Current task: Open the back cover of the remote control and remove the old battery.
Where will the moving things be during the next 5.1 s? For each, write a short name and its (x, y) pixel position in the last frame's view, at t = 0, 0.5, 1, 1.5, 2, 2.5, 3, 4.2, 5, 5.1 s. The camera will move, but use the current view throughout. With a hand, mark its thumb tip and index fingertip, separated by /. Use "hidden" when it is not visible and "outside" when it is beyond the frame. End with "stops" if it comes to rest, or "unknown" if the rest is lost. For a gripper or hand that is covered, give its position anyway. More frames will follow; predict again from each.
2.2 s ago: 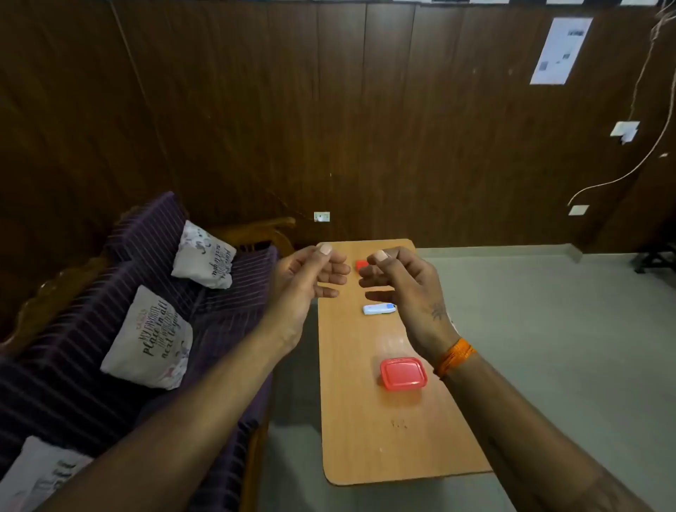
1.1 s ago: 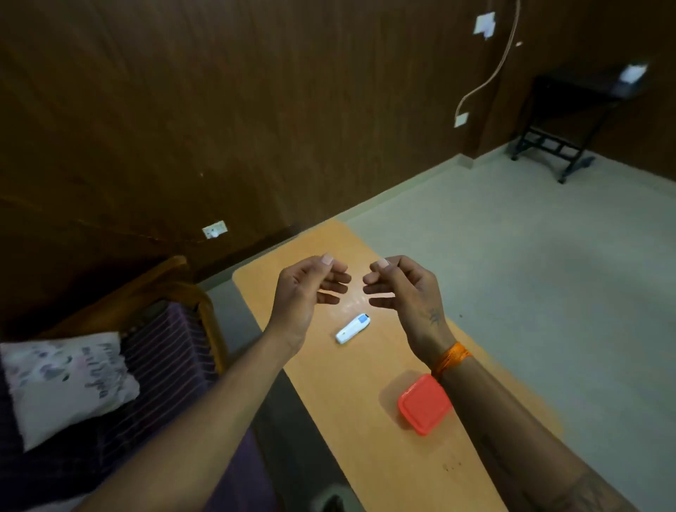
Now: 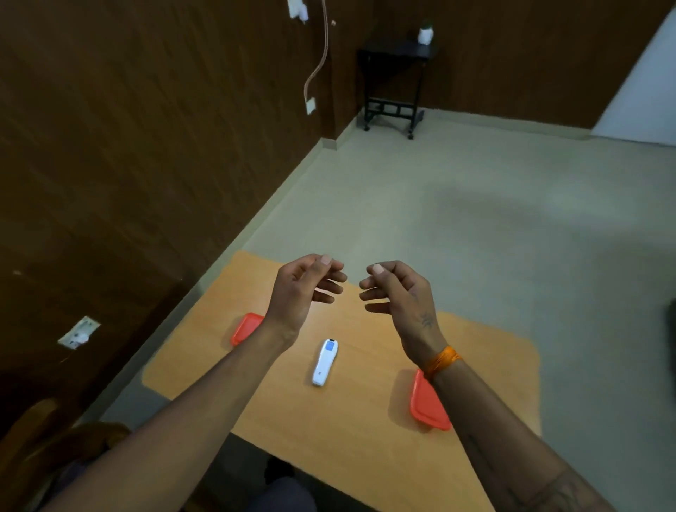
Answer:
white remote control: (325, 362) (325, 362) (325, 362) (325, 362) (325, 362) (325, 360) (322, 372) (320, 385) stops
white battery cover: (321, 374) (321, 374) (321, 374) (321, 374) (321, 374) (319, 377) (312, 393) (302, 416) (297, 421) (296, 421)
left hand: (323, 257)/(338, 268) (297, 264)/(310, 280) (300, 316)/(306, 325) (306, 345)/(311, 350) (292, 376)/(299, 379) (309, 382)/(320, 372) (309, 384)/(311, 381) (310, 394)/(313, 394) (307, 388)/(312, 389) (306, 388)/(310, 389)
right hand: (378, 267)/(370, 276) (340, 285)/(335, 289) (336, 333)/(333, 334) (337, 356)/(336, 357) (324, 384)/(324, 385) (322, 369)/(328, 370) (314, 387)/(327, 379) (313, 397)/(309, 401) (311, 395)/(308, 401) (312, 394)/(315, 397)

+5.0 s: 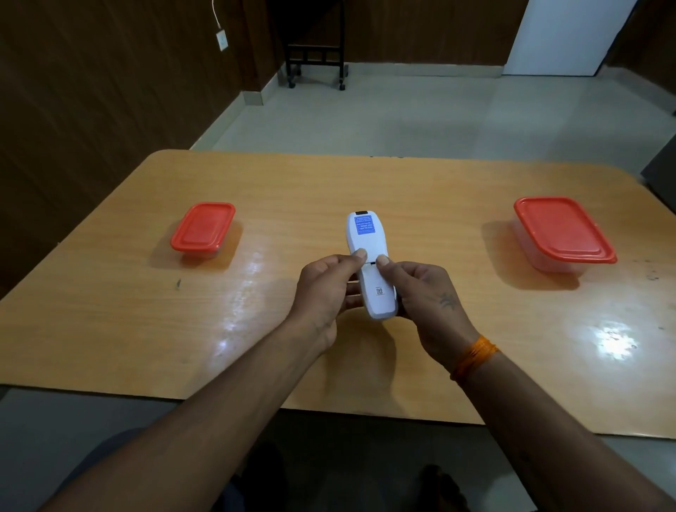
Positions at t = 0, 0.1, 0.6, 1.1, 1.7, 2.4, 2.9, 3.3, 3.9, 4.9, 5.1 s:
white remote control: (372, 263) (368, 263) (360, 265) (362, 289) (357, 291) (359, 288) (359, 288) (361, 291) (356, 290) stops
white battery cover: (379, 291) (379, 290) (380, 281) (423, 287) (427, 291) stops
blue battery: hidden hidden (368, 294) (367, 305) (354, 304) (356, 306) (354, 304) (352, 292) (336, 291) (339, 285) (340, 285)
blue battery: hidden hidden hidden (373, 306) (362, 305) stops
left hand: (362, 254)/(368, 262) (359, 257)/(363, 264) (357, 265)/(357, 275) (360, 278)/(352, 287) (352, 278)/(339, 292) (350, 297)/(352, 290) (340, 293)/(353, 292) (354, 291)/(356, 273) (338, 297)/(347, 273) (335, 293)/(347, 285) (332, 296)/(348, 289)
right hand: (380, 257)/(371, 276) (379, 256)/(381, 270) (370, 283)/(382, 272) (409, 289)/(437, 296) (384, 299)/(402, 281) (354, 329)/(364, 299) (353, 324)/(362, 298) (352, 326)/(361, 306) (361, 307)/(363, 285) (359, 304)/(366, 298) (357, 315)/(353, 303)

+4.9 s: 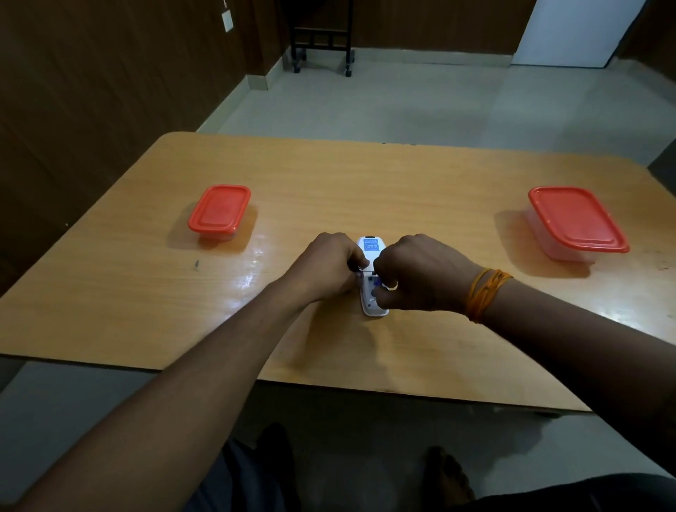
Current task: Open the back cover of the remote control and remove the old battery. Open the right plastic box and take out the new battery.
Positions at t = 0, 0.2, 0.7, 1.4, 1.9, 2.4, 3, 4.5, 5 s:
white remote control: (371, 274) (369, 274) (372, 275) (382, 265) stops
blue battery: (356, 269) (358, 269) (356, 270) (438, 295) (483, 312) (479, 316) (475, 320) stops
blue battery: (377, 282) (377, 285) (416, 288) (471, 292) (502, 315) (508, 319) (514, 325) stops
large clear plastic box: (564, 250) (564, 250) (564, 250) (564, 250) (564, 250) (564, 250) (564, 250) (468, 249) (472, 244)
large red lid: (578, 220) (578, 220) (578, 220) (578, 220) (578, 220) (578, 220) (578, 220) (492, 225) (493, 220)
left hand: (353, 276)/(364, 269) (349, 279)/(365, 273) (350, 278)/(366, 265) (432, 298)/(442, 295) (480, 310)/(478, 308) (498, 294)/(483, 285) (563, 254)/(534, 223) (499, 259)/(446, 210) (516, 258)/(455, 202)
right hand: (378, 286)/(385, 281) (376, 298)/(372, 286) (373, 282)/(372, 281) (478, 295)/(470, 284) (501, 318)/(502, 319) (501, 308)/(513, 315) (601, 252)/(623, 242) (505, 245)/(498, 237) (514, 234)/(505, 241)

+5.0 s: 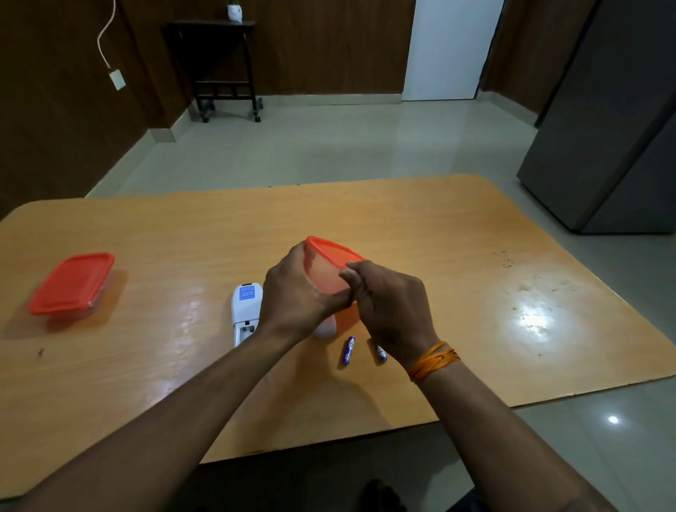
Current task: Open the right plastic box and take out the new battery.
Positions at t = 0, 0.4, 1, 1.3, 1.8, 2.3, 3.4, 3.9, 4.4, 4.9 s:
blue battery: (381, 353) (381, 353) (381, 353) (381, 353) (381, 353) (379, 348) (375, 260) (379, 267) (382, 274) (382, 274)
large clear plastic box: (327, 279) (333, 281) (358, 269) (375, 264) (383, 276) stops
large red lid: (337, 254) (351, 249) (445, 251) (440, 296) (439, 302) (449, 298) (449, 298) (449, 298) (445, 301) (453, 296)
left hand: (359, 287)/(311, 241) (360, 295)/(311, 243) (361, 297)/(321, 251) (371, 296)/(325, 262) (368, 296)/(316, 253) (363, 344)/(349, 341) (352, 266)/(349, 261) (359, 261)/(355, 256) (444, 325)/(427, 291) (444, 328)/(422, 292)
right hand: (349, 267)/(352, 272) (366, 266)/(370, 251) (471, 245)/(466, 271) (474, 273)/(472, 284) (467, 281)/(479, 293) (369, 337)/(386, 331) (385, 261)/(391, 261) (385, 259)/(393, 258) (466, 285)/(474, 292) (471, 296)/(481, 302)

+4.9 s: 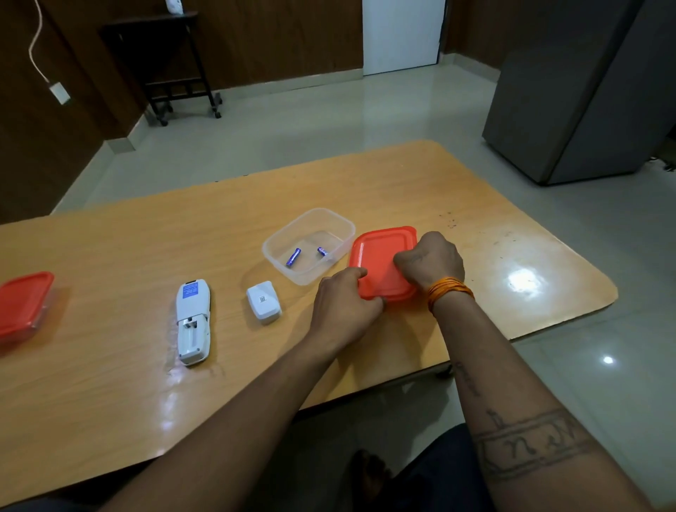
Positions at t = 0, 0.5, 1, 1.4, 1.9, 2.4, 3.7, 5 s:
large clear plastic box: (308, 246) (308, 246) (308, 246) (308, 246) (308, 246) (281, 278) hidden (428, 183)
large red lid: (384, 263) (356, 203) (315, 215) (309, 234) (305, 239) (291, 237) (276, 291) (426, 157)
left hand: (382, 296)/(362, 264) (307, 190)/(324, 219) (282, 214)/(284, 213) (283, 221)/(285, 216) (279, 227)/(278, 230) (258, 232)/(257, 246) (236, 222)/(245, 266) (418, 177)/(411, 173)
right hand: (409, 260)/(416, 265) (380, 202)/(388, 201) (369, 215)/(366, 210) (329, 240)/(342, 244) (319, 244)/(332, 250) (322, 230)/(322, 243) (294, 223)/(296, 267) (452, 163)/(450, 169)

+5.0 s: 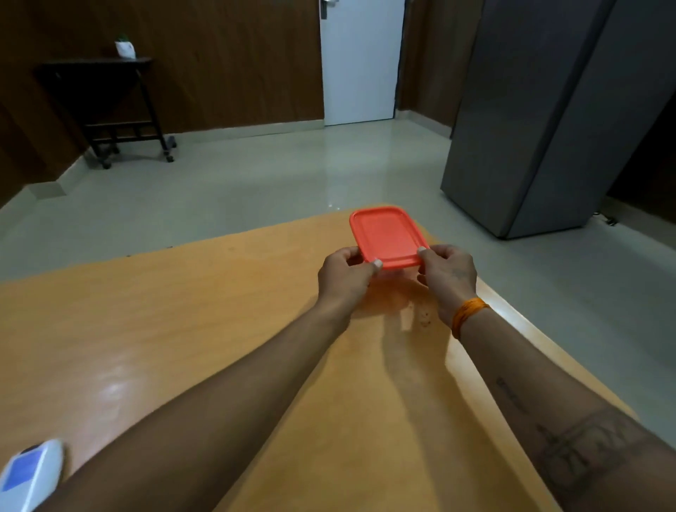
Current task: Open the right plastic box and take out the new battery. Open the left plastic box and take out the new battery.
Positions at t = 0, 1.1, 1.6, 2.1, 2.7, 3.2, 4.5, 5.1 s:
large clear plastic box: (393, 271) (379, 223) stops
large red lid: (389, 236) (379, 202) stops
left hand: (381, 263)/(372, 254) (357, 227)/(357, 227) (191, 308)/(212, 292) outside outside outside outside outside
right hand: (420, 244)/(418, 250) (401, 223)/(392, 237) (287, 285)/(253, 310) outside outside outside outside outside

